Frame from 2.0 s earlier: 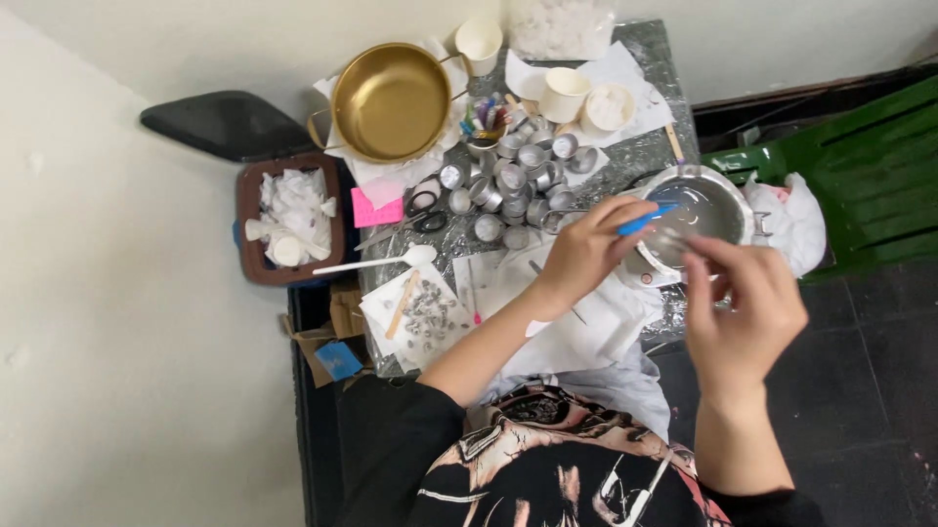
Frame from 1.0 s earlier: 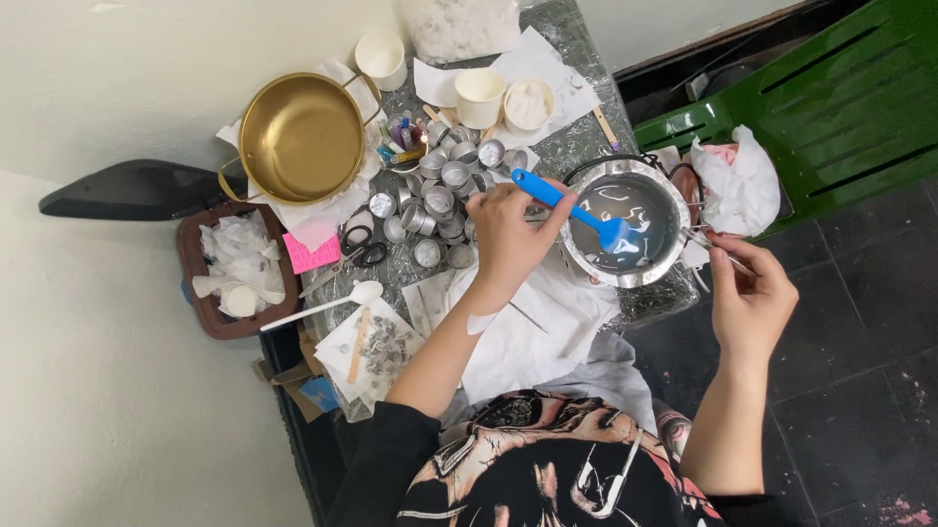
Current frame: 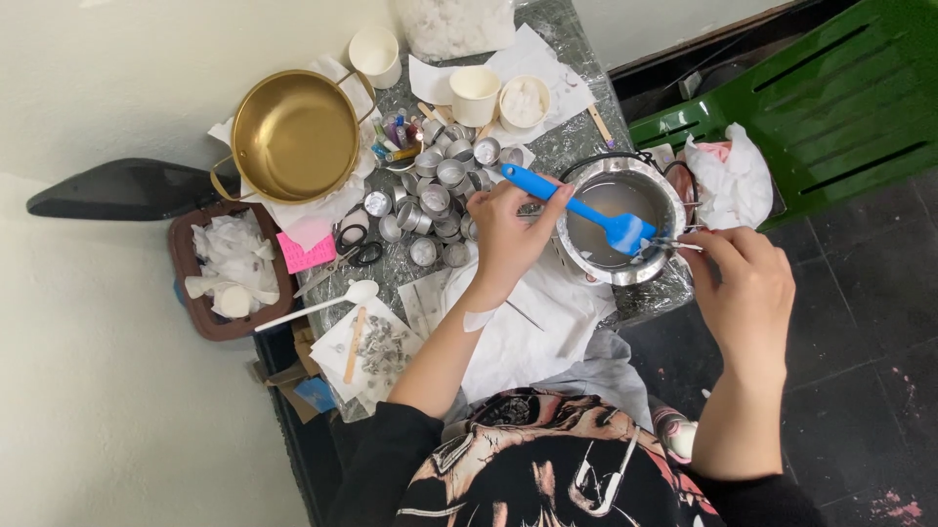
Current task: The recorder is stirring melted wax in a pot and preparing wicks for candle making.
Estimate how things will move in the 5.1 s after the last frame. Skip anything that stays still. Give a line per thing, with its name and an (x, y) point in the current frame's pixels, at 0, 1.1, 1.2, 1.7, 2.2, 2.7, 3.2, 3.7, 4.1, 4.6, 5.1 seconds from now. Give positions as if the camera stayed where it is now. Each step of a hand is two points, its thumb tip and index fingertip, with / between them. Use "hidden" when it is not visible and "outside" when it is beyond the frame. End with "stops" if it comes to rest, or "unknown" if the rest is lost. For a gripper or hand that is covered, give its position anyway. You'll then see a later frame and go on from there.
blue silicone spatula: (577, 206) (536, 198) (536, 199) (560, 207) (552, 202) (549, 205) (549, 205) (555, 229) (570, 258) stops
metal tweezers: (679, 244) (651, 224) (648, 238) (657, 242) (625, 230) (624, 234) (631, 231) (664, 226) (678, 227) (657, 228) (653, 239)
left hand: (568, 194)/(562, 196) (520, 184)/(514, 181) (519, 183)/(513, 181) (570, 207)/(558, 199) (556, 200)/(540, 197) (554, 203)/(541, 201) (553, 205)/(539, 197) (559, 231)/(549, 229) (573, 271)/(561, 259) (577, 278)/(566, 268) (579, 278)/(567, 268)
right hand: (681, 250)/(690, 244) (655, 230)/(661, 224) (649, 243)/(654, 232) (655, 247)/(662, 235) (623, 241)/(629, 230) (627, 236)/(630, 230) (635, 230)/(639, 224) (678, 223)/(687, 225) (689, 229)/(702, 230) (670, 233)/(678, 229) (662, 242)/(665, 238)

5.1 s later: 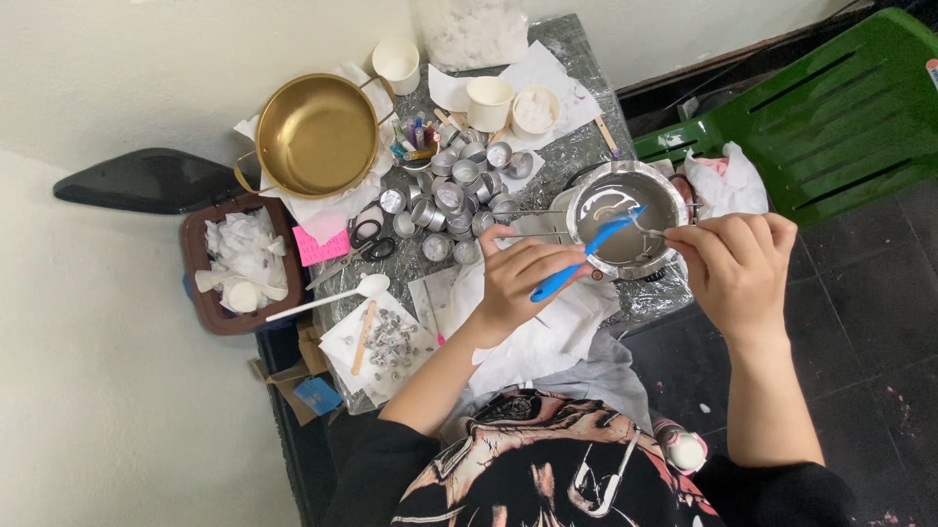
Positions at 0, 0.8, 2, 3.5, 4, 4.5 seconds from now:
blue silicone spatula: (586, 250) (584, 252) (583, 255) (617, 223) (615, 223) (575, 215)
metal tweezers: (663, 234) (672, 228) (655, 229) (395, 308) (393, 282) (715, 162)
left hand: (590, 268)/(580, 256) (590, 273)/(579, 258) (590, 275)/(581, 259) (606, 268)/(600, 253) (592, 270)/(591, 256) (586, 226)/(579, 214)
right hand: (671, 237)/(673, 233) (680, 235)/(689, 230) (664, 232)/(669, 223) (397, 302)/(395, 300) (401, 291)/(390, 286) (731, 180)/(731, 168)

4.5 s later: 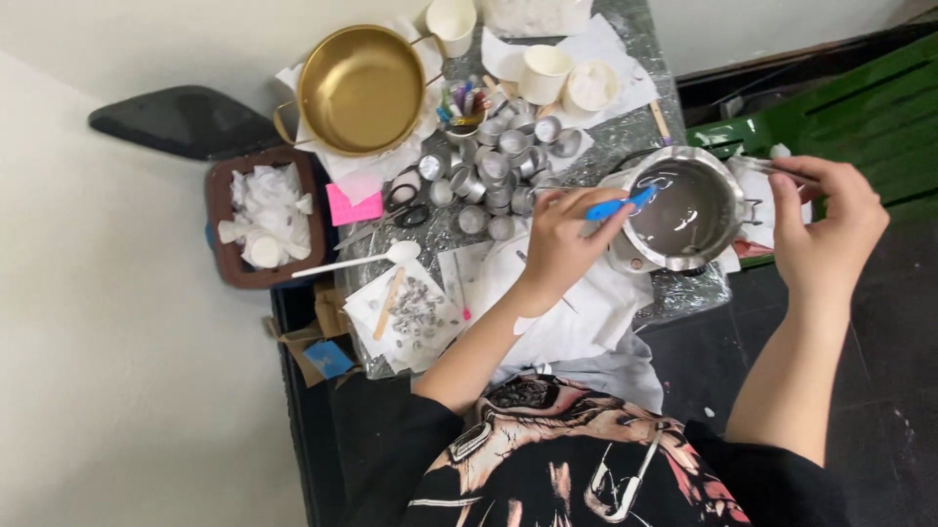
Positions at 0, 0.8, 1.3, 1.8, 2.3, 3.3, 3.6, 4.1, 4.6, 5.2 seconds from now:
blue silicone spatula: (621, 203) (631, 210) (634, 216) (630, 216) (629, 218) (609, 229) (610, 245) (662, 253) (647, 231) (648, 225)
metal tweezers: (771, 168) (757, 243) (713, 247) (721, 234) (704, 249) (733, 221) (727, 214) (413, 262) (412, 274) (401, 248)
left hand: (631, 216)/(626, 203) (628, 205)/(616, 195) (631, 212)/(618, 205) (629, 212)/(619, 206) (628, 217)/(617, 209) (590, 232)/(585, 227) (596, 261)/(590, 253) (618, 301)/(627, 287) (612, 294)/(612, 258) (613, 282)/(613, 257)
right hand: (784, 188)/(787, 176) (761, 248)/(769, 243) (715, 248)/(721, 241) (731, 239)/(730, 231) (714, 249)/(716, 244) (739, 223)/(744, 218) (731, 221)/(735, 213) (419, 258)/(416, 255) (419, 272)/(413, 272) (417, 249)/(408, 244)

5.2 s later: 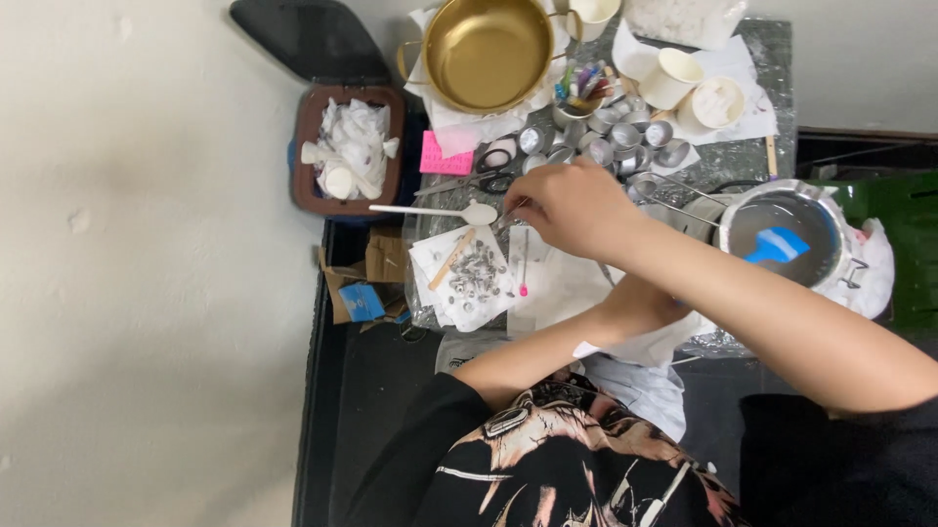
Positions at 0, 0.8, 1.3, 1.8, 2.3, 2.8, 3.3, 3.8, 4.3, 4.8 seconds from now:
blue silicone spatula: (755, 256) (750, 259) (749, 266) (753, 265) (756, 265) (734, 250) (718, 254) (719, 257) (719, 263) (721, 266)
metal tweezers: (507, 214) (805, 319) (843, 318) (851, 318) (844, 311) (837, 305) (799, 284) (797, 282) stops
left hand: (699, 304)/(706, 279) (755, 260)/(751, 244) (746, 259)/(740, 248) (747, 256)/(743, 253) (749, 254)/(744, 255) (722, 247)/(715, 239) (705, 258)/(700, 247) (706, 264)/(701, 250) (709, 267)/(705, 256) (711, 270)/(706, 258)
right hand: (523, 218)/(514, 211) (826, 332)/(826, 313) (863, 335)/(858, 315) (871, 334)/(878, 323) (867, 325)/(862, 307) (853, 314)/(854, 307) (811, 290)/(810, 279) (809, 287)/(810, 275) (822, 282)/(821, 272) (822, 283)/(821, 272)

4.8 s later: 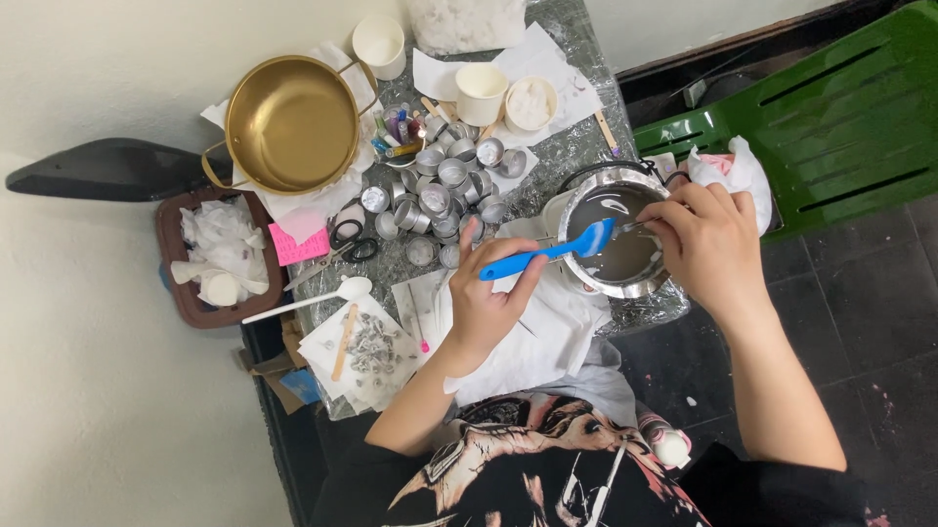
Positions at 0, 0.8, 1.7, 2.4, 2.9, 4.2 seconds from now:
blue silicone spatula: (548, 252) (546, 249) (547, 243) (548, 247) (587, 232) (593, 238)
metal tweezers: (633, 225) (635, 225) (643, 231) (682, 218) (713, 237) (707, 242)
left hand: (543, 258)/(531, 251) (541, 257)/(529, 250) (533, 238)/(528, 233) (540, 252)/(530, 245) (582, 230)/(572, 222) (585, 237)/(576, 228)
right hand: (654, 225)/(648, 216) (651, 223)/(647, 215) (658, 228)/(654, 221) (701, 224)/(705, 219) (723, 245)/(729, 240) (716, 246)/(719, 244)

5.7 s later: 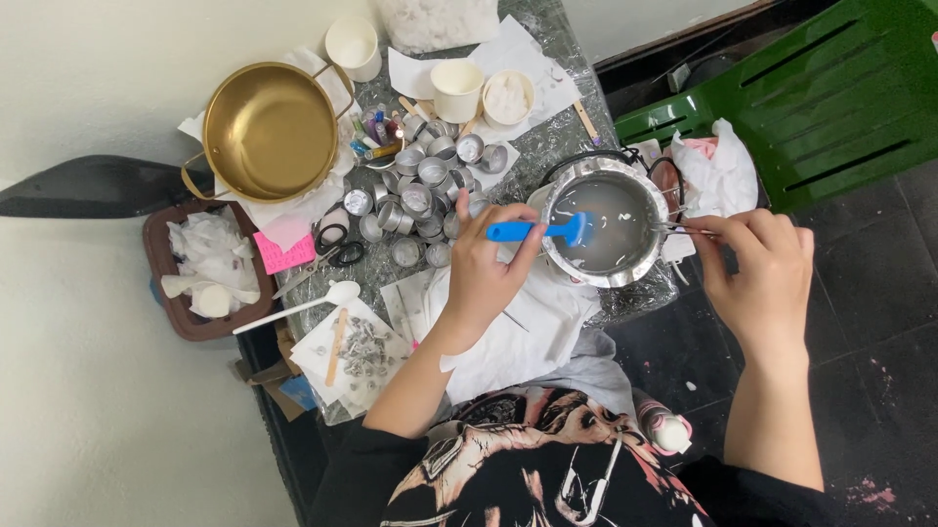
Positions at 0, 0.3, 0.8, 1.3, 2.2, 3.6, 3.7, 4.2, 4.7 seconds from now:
blue silicone spatula: (542, 230) (546, 231) (535, 230) (551, 228) (561, 238) (531, 235) stops
metal tweezers: (689, 230) (688, 231) (648, 239) (647, 218) (661, 233) (640, 223) (635, 223) (621, 216) (621, 212)
left hand: (542, 228)/(531, 220) (544, 228)/(535, 223) (527, 227)/(519, 220) (550, 236)/(540, 224) (550, 230)/(542, 227) (525, 238)/(515, 228) (532, 244)/(522, 233) stops
right hand: (694, 236)/(696, 231) (691, 235)/(694, 233) (666, 250)/(663, 231) (662, 227)/(658, 211) (675, 243)/(672, 228) (656, 223)/(653, 215) (641, 227)/(639, 217) (633, 216)/(628, 209) (639, 209)/(633, 202)

